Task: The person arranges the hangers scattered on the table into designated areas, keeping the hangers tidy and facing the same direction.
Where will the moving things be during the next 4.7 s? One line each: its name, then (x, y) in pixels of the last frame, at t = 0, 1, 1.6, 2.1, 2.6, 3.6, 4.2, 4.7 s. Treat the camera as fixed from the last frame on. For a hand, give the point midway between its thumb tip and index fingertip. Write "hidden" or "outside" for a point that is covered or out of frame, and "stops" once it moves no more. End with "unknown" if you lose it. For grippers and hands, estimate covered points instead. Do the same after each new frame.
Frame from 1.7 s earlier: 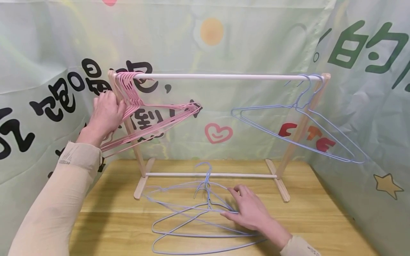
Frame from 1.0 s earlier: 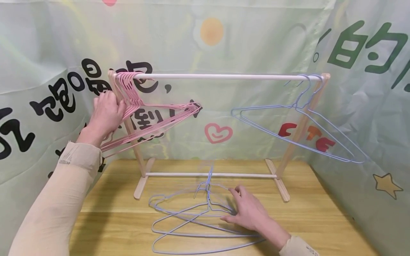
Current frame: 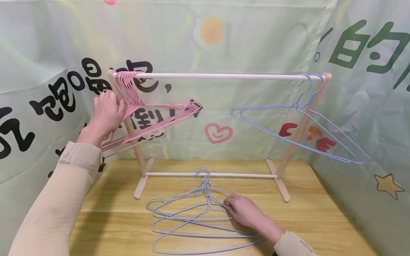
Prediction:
blue wire hanger: (202, 206) (202, 191) (207, 172) (224, 155) (256, 133) (290, 127) stops
right hand: (229, 207) (231, 197) (237, 180) (256, 165) (288, 143) (321, 134) (323, 136) (323, 137)

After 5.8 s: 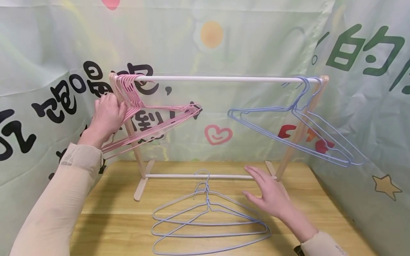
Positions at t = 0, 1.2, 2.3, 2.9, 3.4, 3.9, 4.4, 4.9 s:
blue wire hanger: (208, 207) (208, 207) (206, 205) (207, 191) (215, 172) (231, 155) (263, 131) (284, 120)
right hand: (248, 180) (231, 213) (232, 208) (234, 198) (244, 182) (261, 166) (289, 146) (308, 136)

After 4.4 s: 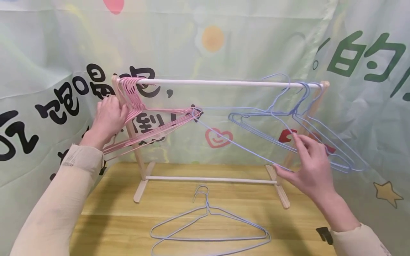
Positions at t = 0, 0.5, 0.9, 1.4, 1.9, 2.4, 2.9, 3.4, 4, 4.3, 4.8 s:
blue wire hanger: (263, 135) (284, 124) (285, 127) (283, 135) stops
right hand: (289, 150) (308, 141) (308, 142) (307, 147) (308, 149) (310, 149) (297, 155) (263, 176) (238, 206) (232, 220) (233, 225)

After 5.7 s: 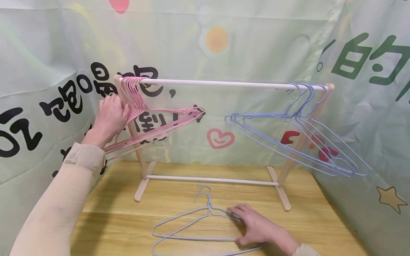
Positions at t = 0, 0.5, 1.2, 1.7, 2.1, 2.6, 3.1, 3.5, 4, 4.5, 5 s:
blue wire hanger: (209, 225) (210, 221) (214, 210) (221, 193) (234, 175) (255, 154) (276, 134) (281, 126) (280, 135) (282, 137) (287, 138)
right hand: (235, 227) (237, 223) (243, 216) (250, 201) (262, 185) (282, 168) (297, 148) (301, 141) (300, 148) (302, 147) (307, 148)

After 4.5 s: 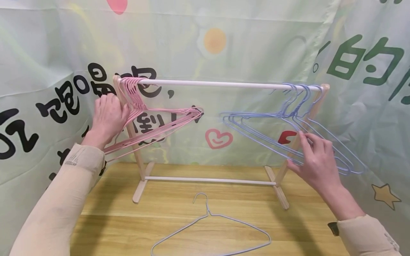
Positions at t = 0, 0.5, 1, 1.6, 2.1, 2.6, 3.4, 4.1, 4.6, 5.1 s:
blue wire hanger: (209, 240) (209, 240) (209, 240) (209, 240) (209, 240) (209, 240) (209, 240) (209, 239) (212, 236) (212, 232)
right hand: (299, 146) (304, 147) (304, 149) (282, 164) (249, 192) (232, 223) (229, 237) (229, 234) (231, 232) (232, 229)

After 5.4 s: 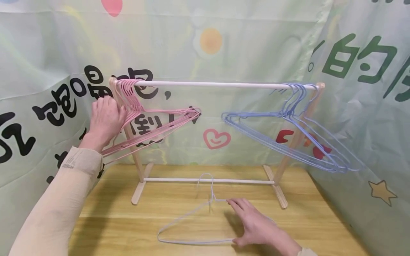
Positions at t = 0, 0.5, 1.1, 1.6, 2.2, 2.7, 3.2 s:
blue wire hanger: (214, 224) (222, 201) (245, 166) (270, 133) (277, 129) (277, 135) (280, 136)
right hand: (234, 222) (242, 204) (262, 171) (284, 141) (291, 137) (291, 142) (292, 144)

